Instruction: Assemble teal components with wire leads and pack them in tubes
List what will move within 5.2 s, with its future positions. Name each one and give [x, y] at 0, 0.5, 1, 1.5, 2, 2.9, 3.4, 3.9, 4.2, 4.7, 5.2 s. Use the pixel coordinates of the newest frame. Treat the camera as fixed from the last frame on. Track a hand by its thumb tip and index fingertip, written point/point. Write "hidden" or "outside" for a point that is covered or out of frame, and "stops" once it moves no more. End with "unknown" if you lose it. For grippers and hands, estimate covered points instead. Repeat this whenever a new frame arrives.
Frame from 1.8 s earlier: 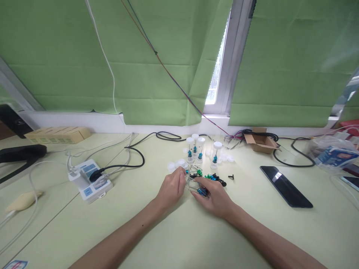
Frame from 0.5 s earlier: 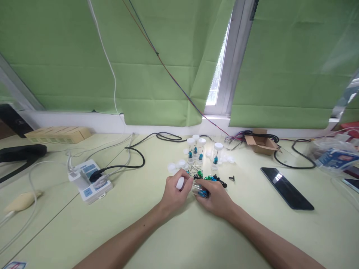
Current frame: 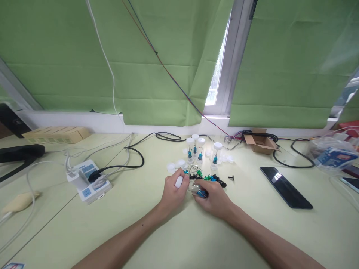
clear tube with white cap: [181, 182] [181, 182] [180, 181] [182, 179] [182, 181] [182, 181] [183, 182] [184, 180] [184, 180] [184, 180] [189, 175]
left hand: [188, 176]/[184, 185] [187, 175]/[183, 184] [185, 178]/[183, 182] [189, 174]/[185, 180] [190, 176]/[189, 180] [187, 174]/[185, 183] [195, 179]/[191, 178] [192, 176]/[188, 180] [191, 175]/[187, 181] [191, 174]/[186, 180] [195, 177]/[189, 162]
right hand: [197, 193]/[193, 188] [197, 193]/[193, 187] [197, 192]/[192, 185] [198, 190]/[194, 183] [203, 190]/[197, 181] [203, 192]/[199, 189] [202, 191]/[200, 189] [196, 192]/[197, 195] [196, 193]/[198, 195] [196, 192]/[200, 195] [192, 189]/[193, 195]

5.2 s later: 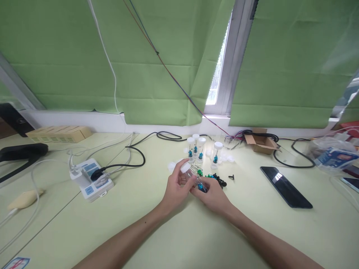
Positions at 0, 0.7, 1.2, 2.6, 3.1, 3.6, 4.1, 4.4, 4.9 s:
clear tube with white cap: [190, 174] [190, 175] [199, 174] [223, 158] [223, 158] [221, 155] [218, 154] [216, 153] [213, 154]
bunch of teal components with metal leads: [200, 187] [198, 186] [201, 182] [221, 165] [222, 164] [220, 162] [217, 161] [215, 160] [212, 161]
white-capped tube with teal parts inside: [217, 154] [217, 154] [217, 154] [217, 154] [217, 154] [213, 152] [211, 150] stops
left hand: [195, 175]/[189, 161] [195, 175]/[190, 161] [193, 177]/[189, 158] [191, 174]/[193, 174] stops
right hand: [193, 188]/[193, 193] [192, 188]/[192, 184] [198, 181]/[199, 178] [217, 165]/[222, 160] [218, 164]/[221, 159] [217, 164]/[220, 159] [217, 163]/[220, 158] stops

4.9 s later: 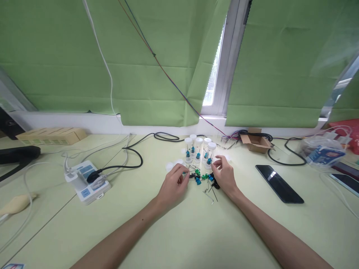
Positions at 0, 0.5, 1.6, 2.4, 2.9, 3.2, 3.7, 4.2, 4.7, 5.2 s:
empty clear tube with white cap: hidden hidden hidden hidden [216, 158] [216, 158] [216, 158] [216, 155] [216, 159] [204, 174]
left hand: [188, 174]/[190, 177] [179, 170]/[179, 164] [173, 158]/[175, 156] [175, 151]/[175, 154] [184, 174]/[179, 181] [184, 177]/[181, 184] [183, 178]/[181, 182] [181, 178]/[181, 182] [182, 178]/[181, 182] [181, 176]/[183, 178]
right hand: [213, 164]/[214, 158] [212, 164]/[213, 157] [200, 178]/[196, 179] [194, 184]/[190, 188] [211, 169]/[209, 166] [223, 155]/[223, 147] [221, 152]/[220, 144] [220, 152]/[222, 153] [221, 156]/[223, 161] [211, 170]/[214, 175]

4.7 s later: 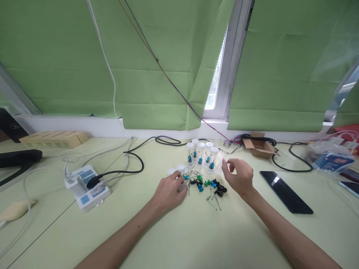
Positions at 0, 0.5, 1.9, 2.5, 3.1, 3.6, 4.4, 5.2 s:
empty clear tube with white cap: [219, 165] [207, 181] [190, 186] [188, 181] [181, 184] stops
small teal component: [201, 188] [201, 188] [201, 188] [201, 188] [201, 188] [202, 188] [199, 191] [199, 197]
left hand: [184, 184]/[183, 188] [183, 182]/[186, 184] [198, 189]/[195, 177] [193, 185]/[190, 175] [189, 184]/[185, 175] [194, 194]/[194, 200] [202, 200]/[197, 200] [200, 202]/[193, 206]
right hand: [225, 162]/[227, 167] [215, 177]/[218, 183] [208, 184]/[206, 177] [202, 186]/[199, 183] [201, 190]/[198, 186] [202, 190]/[201, 191] [202, 193]/[195, 190] [202, 191]/[196, 191]

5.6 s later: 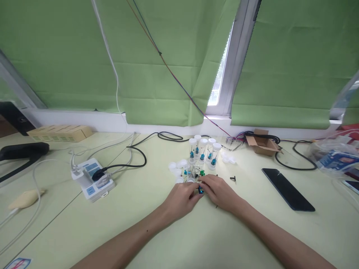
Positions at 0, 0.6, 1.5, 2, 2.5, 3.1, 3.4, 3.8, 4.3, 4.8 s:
right hand: [202, 184]/[197, 184] [202, 187]/[194, 186] [204, 182]/[200, 184] [204, 182]/[203, 184] [208, 180]/[205, 184] [208, 181]/[206, 186] [207, 176]/[206, 181] [205, 173]/[206, 174] [203, 178]/[202, 173] [202, 181]/[201, 176]

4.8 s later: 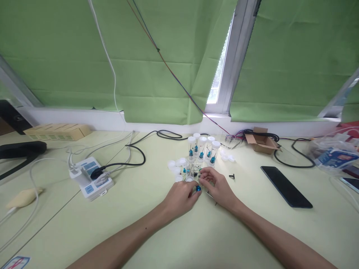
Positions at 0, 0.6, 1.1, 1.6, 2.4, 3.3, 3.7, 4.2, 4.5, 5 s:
left hand: [199, 191]/[196, 195] [199, 191]/[198, 194] [198, 190]/[199, 192] [198, 188]/[200, 189] [199, 190]/[196, 196] [199, 190]/[198, 192] stops
right hand: [201, 179]/[200, 174] [200, 180]/[200, 176] [201, 182]/[200, 182] [202, 181]/[201, 183] [216, 164]/[215, 169] [210, 183]/[209, 186] [208, 188]/[209, 192] [208, 186]/[209, 192] [206, 185]/[208, 191] [206, 184]/[206, 190]

